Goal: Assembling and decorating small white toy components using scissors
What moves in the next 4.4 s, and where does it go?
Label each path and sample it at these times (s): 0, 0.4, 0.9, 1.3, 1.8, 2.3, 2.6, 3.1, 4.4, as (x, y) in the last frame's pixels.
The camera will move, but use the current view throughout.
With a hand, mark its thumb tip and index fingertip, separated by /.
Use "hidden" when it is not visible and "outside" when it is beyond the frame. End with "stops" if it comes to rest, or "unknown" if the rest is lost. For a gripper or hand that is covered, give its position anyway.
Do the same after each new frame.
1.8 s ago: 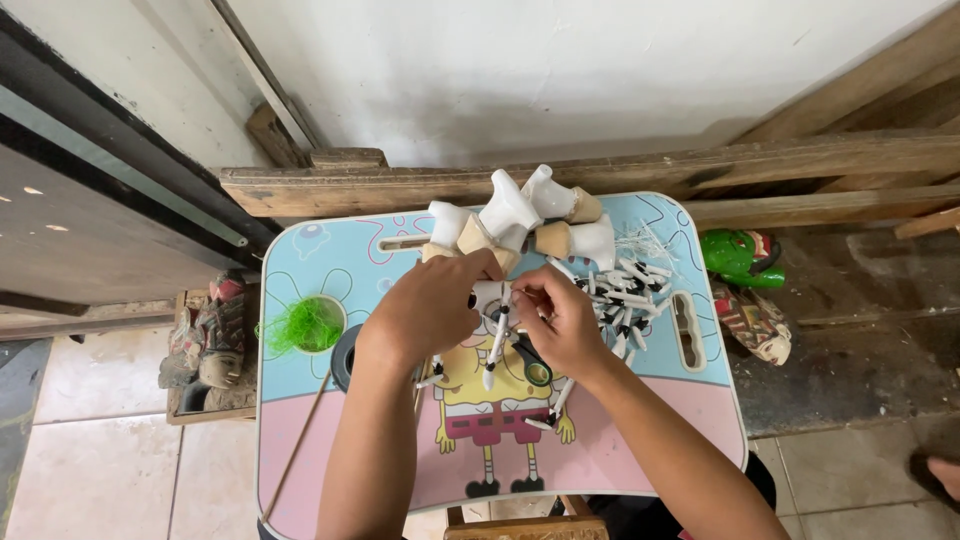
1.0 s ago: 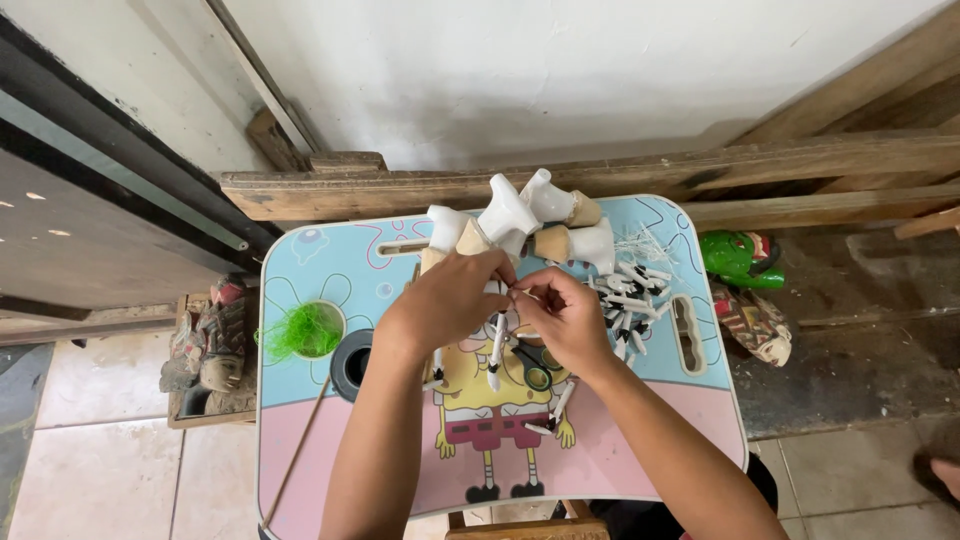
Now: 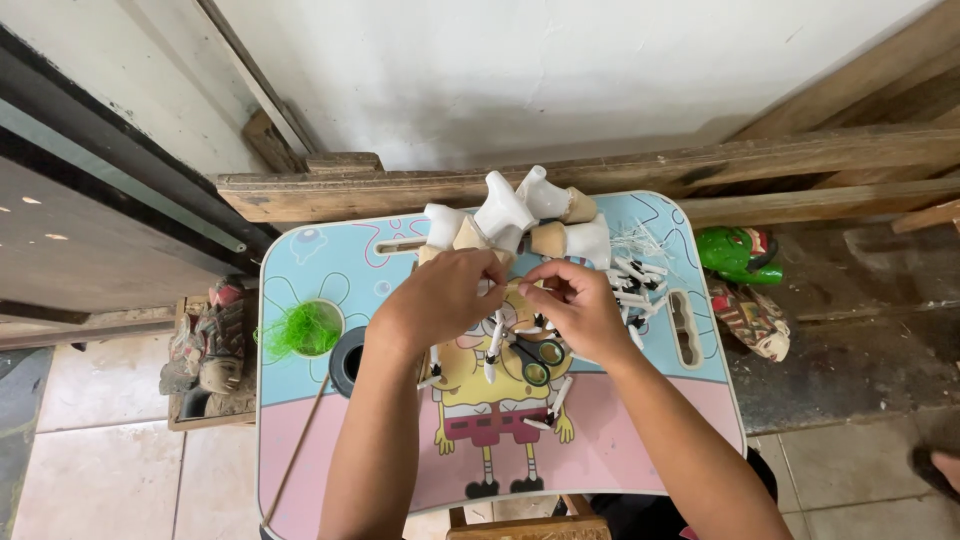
left hand: (502, 289)/(497, 294) (490, 281)/(486, 284) (496, 280)/(493, 278) (497, 283)/(501, 279) (500, 281)/(496, 280) (503, 295)/(501, 290) (500, 319)/(503, 284) (480, 295)/(479, 268) (500, 271)/(497, 269)
right hand: (523, 292)/(521, 283) (545, 287)/(540, 283) (521, 282)/(519, 272) (508, 287)/(509, 283) (505, 289)/(506, 282) (547, 263)/(543, 260) (549, 262)/(543, 261) (551, 261)/(544, 258) (555, 261)/(552, 256)

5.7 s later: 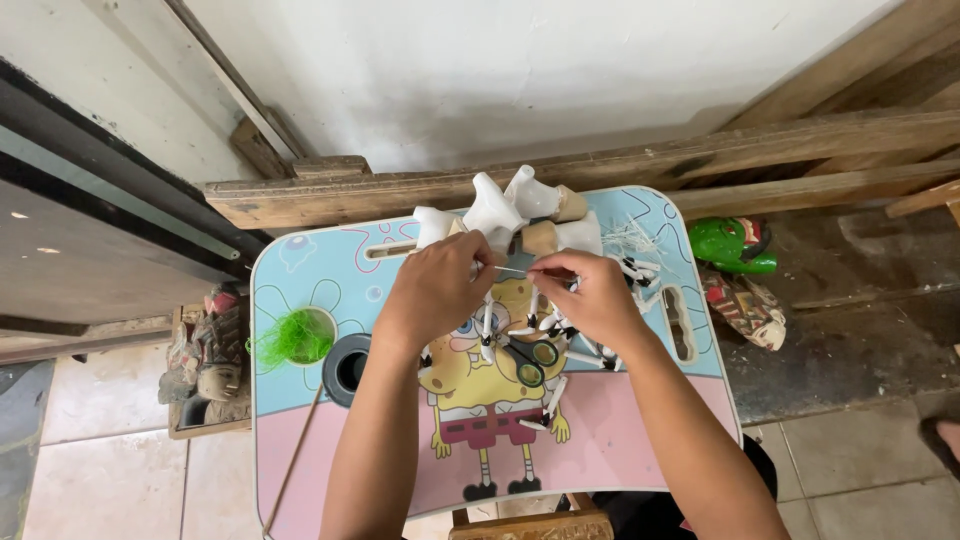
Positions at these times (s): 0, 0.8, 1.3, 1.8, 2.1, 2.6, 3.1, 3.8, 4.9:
left hand: (486, 268)/(484, 271) (496, 273)/(494, 276) (494, 280)/(502, 276) (496, 274)/(497, 273) (495, 274)/(498, 272) (500, 272)/(504, 268) (503, 275)/(504, 273) (502, 276)/(510, 270) (501, 278)/(504, 276)
right hand: (531, 275)/(529, 273) (503, 281)/(502, 275) (506, 276)/(507, 272) (514, 268)/(530, 260) (503, 276)/(509, 272) (512, 278)/(514, 263) (516, 283)/(522, 255) (520, 276)/(532, 252) (518, 281)/(534, 256)

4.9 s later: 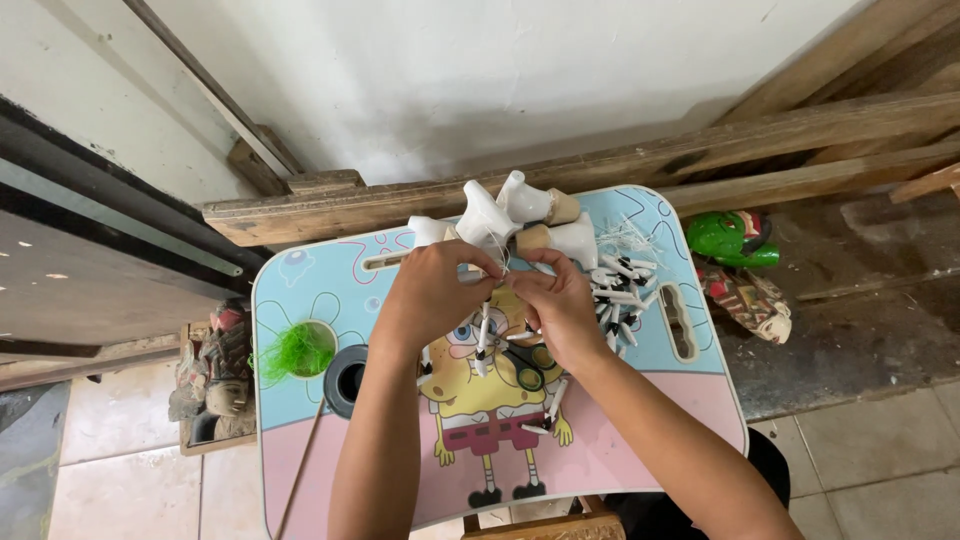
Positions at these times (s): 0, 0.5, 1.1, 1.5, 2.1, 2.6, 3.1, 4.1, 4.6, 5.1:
white puppet torso with strung jointed arms: (477, 283) (477, 286) (479, 310) (481, 310) (479, 309) (477, 312) (477, 313) (472, 311) (471, 310) (470, 298)
left hand: (494, 284)/(497, 282) (493, 282)/(498, 279) (491, 287)/(496, 281) (493, 288)/(498, 285) (494, 288)/(499, 284) (499, 284)/(498, 282) (498, 293)/(496, 282) (497, 292)/(494, 286) (494, 293)/(500, 283) (506, 325)/(493, 275)
right hand: (513, 286)/(529, 260) (513, 289)/(523, 254) (512, 283)/(521, 254) (511, 286)/(522, 260) (503, 297)/(511, 277) (509, 289)/(503, 265) (504, 293)/(507, 272) (514, 277)/(522, 265) (521, 277)/(531, 263) (524, 273)/(536, 258)

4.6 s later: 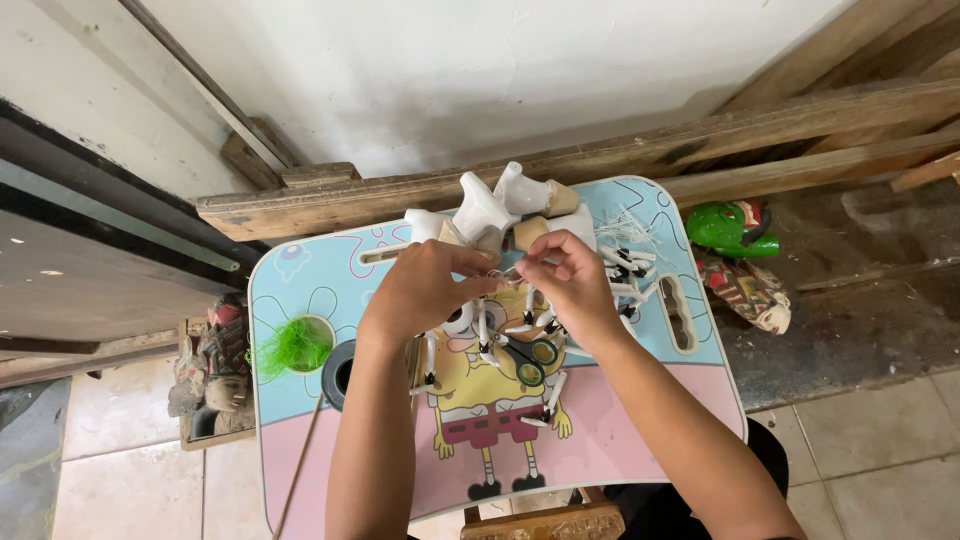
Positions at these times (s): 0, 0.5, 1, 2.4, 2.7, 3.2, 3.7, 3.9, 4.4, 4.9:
left hand: (493, 286)/(499, 276) (505, 318)/(492, 268) (492, 320)/(473, 281) (489, 332)/(472, 296) (488, 323)/(472, 285) (490, 323)/(472, 286) (494, 317)/(484, 282) stops
right hand: (520, 269)/(530, 255) (523, 266)/(535, 251) (528, 264)/(537, 242) (512, 291)/(501, 278) (513, 285)/(504, 274) (514, 294)/(505, 285) (506, 292)/(503, 285) (504, 295)/(501, 289) (508, 302)/(505, 258) (512, 294)/(506, 281)

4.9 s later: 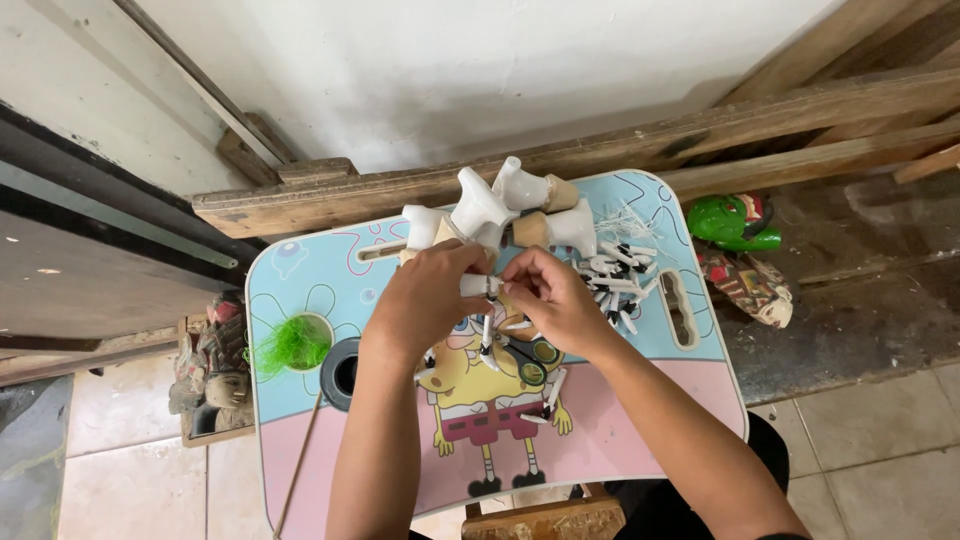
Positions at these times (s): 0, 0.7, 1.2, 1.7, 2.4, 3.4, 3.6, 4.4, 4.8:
left hand: (493, 310)/(484, 277) (491, 312)/(488, 279) (494, 295)/(488, 268) stops

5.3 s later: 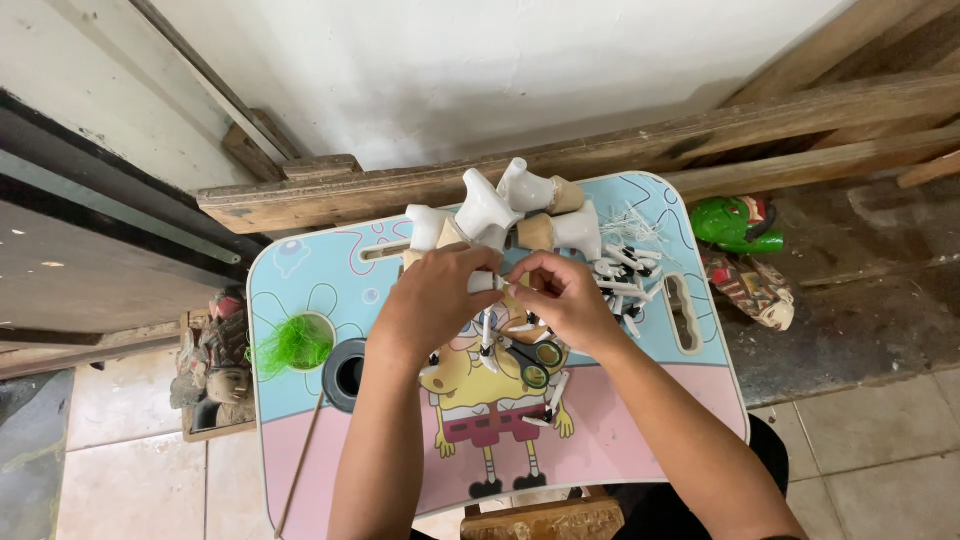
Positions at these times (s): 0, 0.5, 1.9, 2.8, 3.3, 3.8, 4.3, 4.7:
right hand: (515, 295)/(510, 283) (515, 294)/(510, 286) (569, 287)/(536, 272) (571, 282)/(564, 262) (572, 273)/(565, 261) (570, 267)/(569, 262) (568, 273)/(567, 267) (549, 305)/(540, 294)

